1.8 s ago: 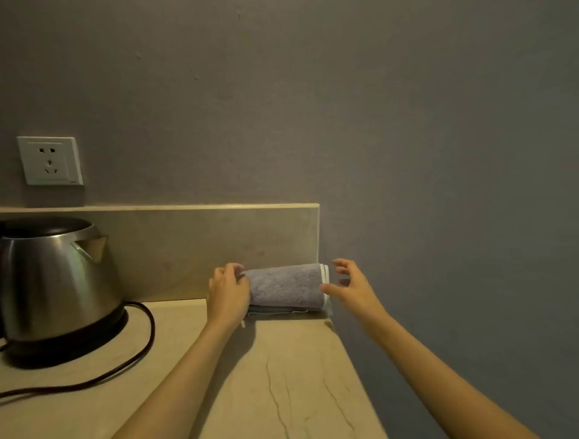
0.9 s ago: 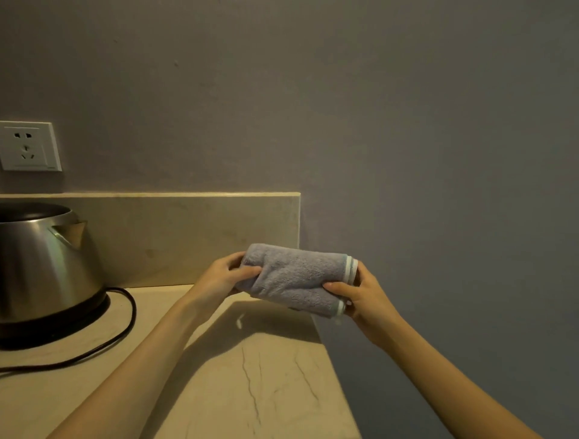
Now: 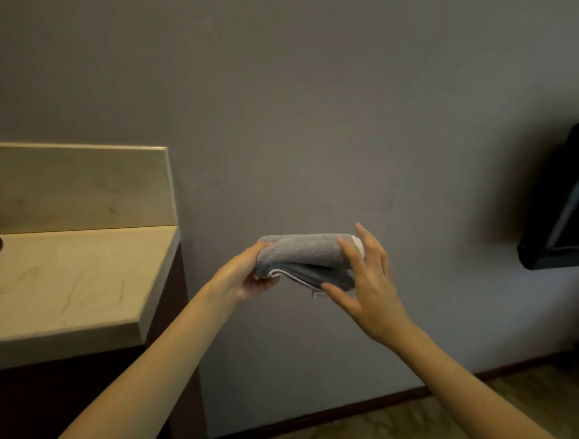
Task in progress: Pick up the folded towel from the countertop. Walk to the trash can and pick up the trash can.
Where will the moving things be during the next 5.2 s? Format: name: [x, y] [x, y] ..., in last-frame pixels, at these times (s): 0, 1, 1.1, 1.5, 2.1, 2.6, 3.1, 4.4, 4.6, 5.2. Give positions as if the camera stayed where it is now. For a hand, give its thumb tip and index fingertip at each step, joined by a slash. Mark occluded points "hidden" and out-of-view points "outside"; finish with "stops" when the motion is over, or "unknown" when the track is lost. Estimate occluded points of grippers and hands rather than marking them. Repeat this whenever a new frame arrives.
folded gray-purple towel: [309, 258] [335, 387] [340, 406] outside outside outside outside outside outside outside
left hand: [279, 247]/[280, 249] [287, 383]/[296, 390] [280, 399]/[288, 404] outside outside outside outside outside outside outside
right hand: [323, 281]/[337, 236] [350, 412]/[358, 396] [352, 429]/[361, 416] outside outside outside outside outside outside outside

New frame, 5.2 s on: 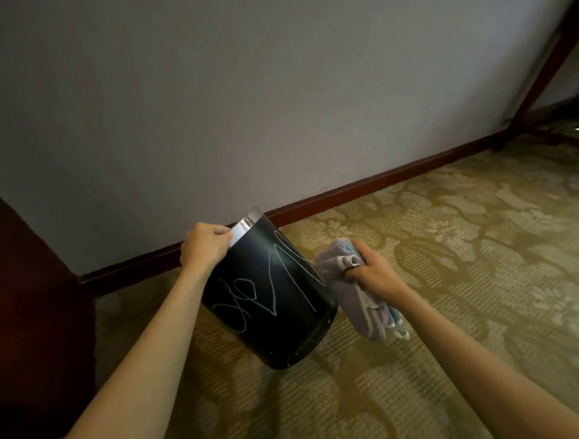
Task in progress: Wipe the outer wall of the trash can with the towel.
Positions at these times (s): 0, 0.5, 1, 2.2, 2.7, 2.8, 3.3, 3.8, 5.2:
folded gray-purple towel: [357, 290] [288, 278] [345, 329] [366, 324] [365, 313] [350, 283] [362, 310] [326, 252] [374, 310]
black trash can with silver rim: [267, 291] [260, 293] [261, 289] [287, 278] [291, 276] [291, 275] [291, 275] [297, 276] [302, 274]
left hand: [228, 234]/[233, 242] [228, 231]/[229, 244] [224, 229]/[231, 236] [232, 242]/[240, 240] [236, 247]/[243, 239] [241, 246]/[250, 238] [244, 242]/[255, 237] [254, 243]/[266, 237] [271, 240]/[278, 235]
right hand: [344, 277]/[338, 252] [274, 258]/[273, 221] [320, 299]/[327, 292] [344, 294]/[364, 284] [356, 283]/[361, 268] [346, 260]/[347, 238] [359, 286]/[357, 281] [321, 240]/[325, 210] [359, 290]/[359, 265]

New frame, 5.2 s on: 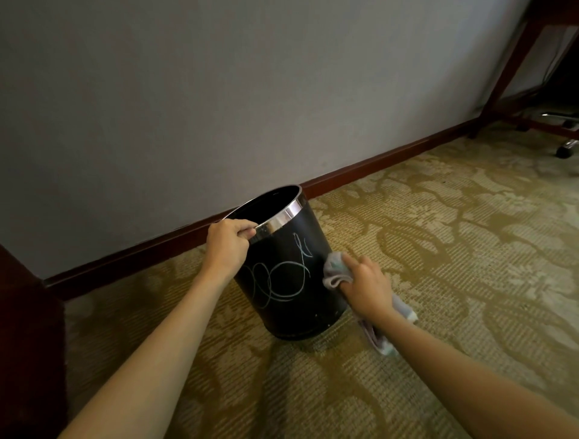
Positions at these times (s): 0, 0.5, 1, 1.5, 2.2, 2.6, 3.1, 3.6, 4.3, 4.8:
folded gray-purple towel: [357, 294] [321, 266] [340, 287] [321, 280] [315, 265] [326, 280] [292, 245] [332, 276] [313, 267] [313, 255]
black trash can with silver rim: [284, 263] [274, 262] [276, 261] [270, 259] [270, 257] [261, 256] [259, 256] [257, 255] [263, 255] [269, 254]
left hand: [249, 228]/[256, 222] [240, 229]/[249, 223] [237, 226]/[242, 220] [235, 225]/[242, 221] [248, 226]/[255, 228] [221, 230]/[226, 230] [231, 230]/[244, 228] [218, 229]/[221, 221] [242, 229]/[250, 226] [256, 228]/[266, 227]
right hand: [342, 275]/[341, 250] [316, 259]/[315, 226] [326, 265]/[325, 242] [315, 279]/[313, 247] [305, 254]/[306, 222] [323, 267]/[323, 241] [289, 235]/[287, 202] [331, 275]/[328, 244] [314, 276]/[303, 245] [314, 259]/[308, 225]

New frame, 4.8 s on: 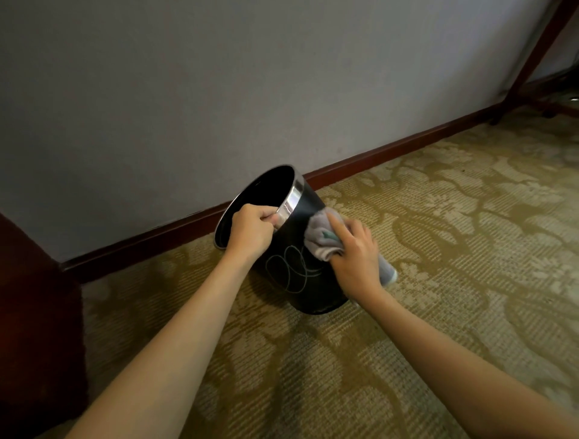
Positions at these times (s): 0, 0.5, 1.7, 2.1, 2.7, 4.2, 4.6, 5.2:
folded gray-purple towel: [333, 243] [357, 279] [366, 289] [375, 300] [375, 305] [333, 200] [365, 252] [376, 269]
black trash can with silver rim: [288, 241] [287, 240] [290, 271] [296, 277] [297, 279] [298, 251] [300, 253] [298, 248]
left hand: [274, 213]/[285, 213] [270, 211]/[279, 214] [276, 219]/[275, 228] [252, 240]/[269, 231] [257, 283]/[268, 276] [258, 217]/[263, 210] [267, 219]/[268, 208] [260, 211]/[267, 206]
right hand: [334, 246]/[328, 211] [358, 283]/[356, 248] [359, 272]/[358, 244] [368, 282]/[366, 254] [368, 281]/[369, 254] [336, 198]/[324, 169] [359, 234]/[350, 216] [372, 261]/[365, 236]

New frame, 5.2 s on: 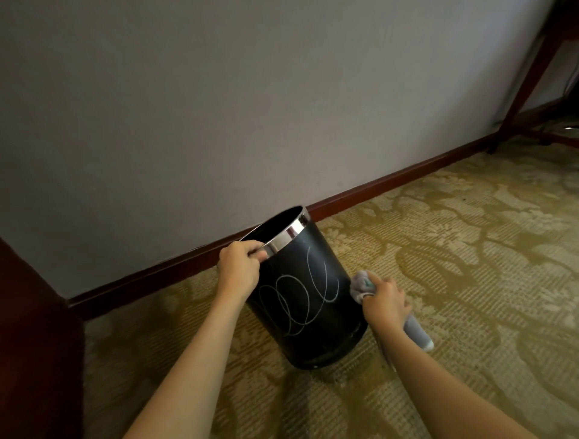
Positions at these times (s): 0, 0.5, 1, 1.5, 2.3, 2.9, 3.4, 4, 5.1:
folded gray-purple towel: [378, 306] [329, 241] [374, 296] [348, 263] [349, 262] [345, 265] [362, 295] [327, 267] [336, 266]
black trash can with silver rim: [299, 287] [296, 286] [298, 286] [296, 286] [300, 288] [298, 286] [289, 284] [283, 286] [294, 284]
left hand: [262, 250]/[268, 245] [266, 249]/[273, 244] [267, 252]/[274, 246] [272, 251]/[278, 247] [280, 253]/[288, 259] [277, 249]/[283, 249] [259, 249]/[263, 246] [258, 254]/[262, 257] [285, 252]/[283, 265]
right hand: [374, 298]/[366, 272] [332, 247]/[321, 209] [371, 288]/[362, 264] [346, 267]/[336, 237] [348, 270]/[345, 231] [346, 264]/[339, 229] [362, 299]/[347, 267] [323, 270]/[312, 235] [336, 274]/[328, 236]

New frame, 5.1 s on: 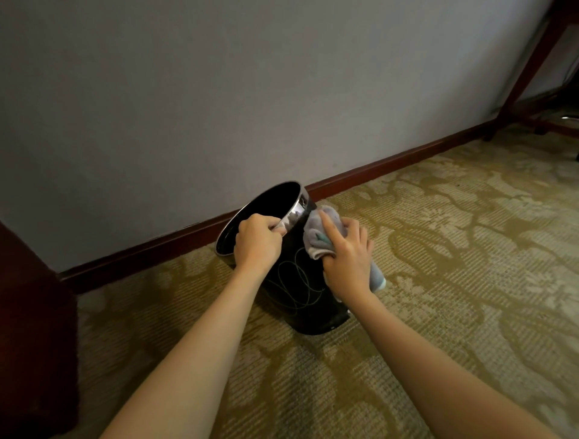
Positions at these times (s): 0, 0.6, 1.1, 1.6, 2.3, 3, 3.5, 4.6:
folded gray-purple towel: [330, 242] [379, 302] [398, 323] [383, 303] [349, 252] [352, 277] [361, 296] [350, 265]
black trash can with silver rim: [288, 258] [297, 258] [323, 266] [309, 260] [291, 281] [285, 273] [286, 271] [284, 267]
left hand: [280, 226]/[278, 239] [285, 249]/[287, 229] [295, 257]/[305, 255] [268, 263]/[288, 265] [253, 242]/[268, 248] [252, 231]/[263, 234] [251, 228]/[260, 230] [260, 225]/[267, 223]
right hand: [330, 250]/[324, 212] [374, 294]/[370, 263] [387, 305]/[382, 276] [380, 287]/[373, 257] [352, 250]/[362, 217] [353, 265]/[347, 240] [358, 289]/[358, 261] [349, 260]/[343, 228]

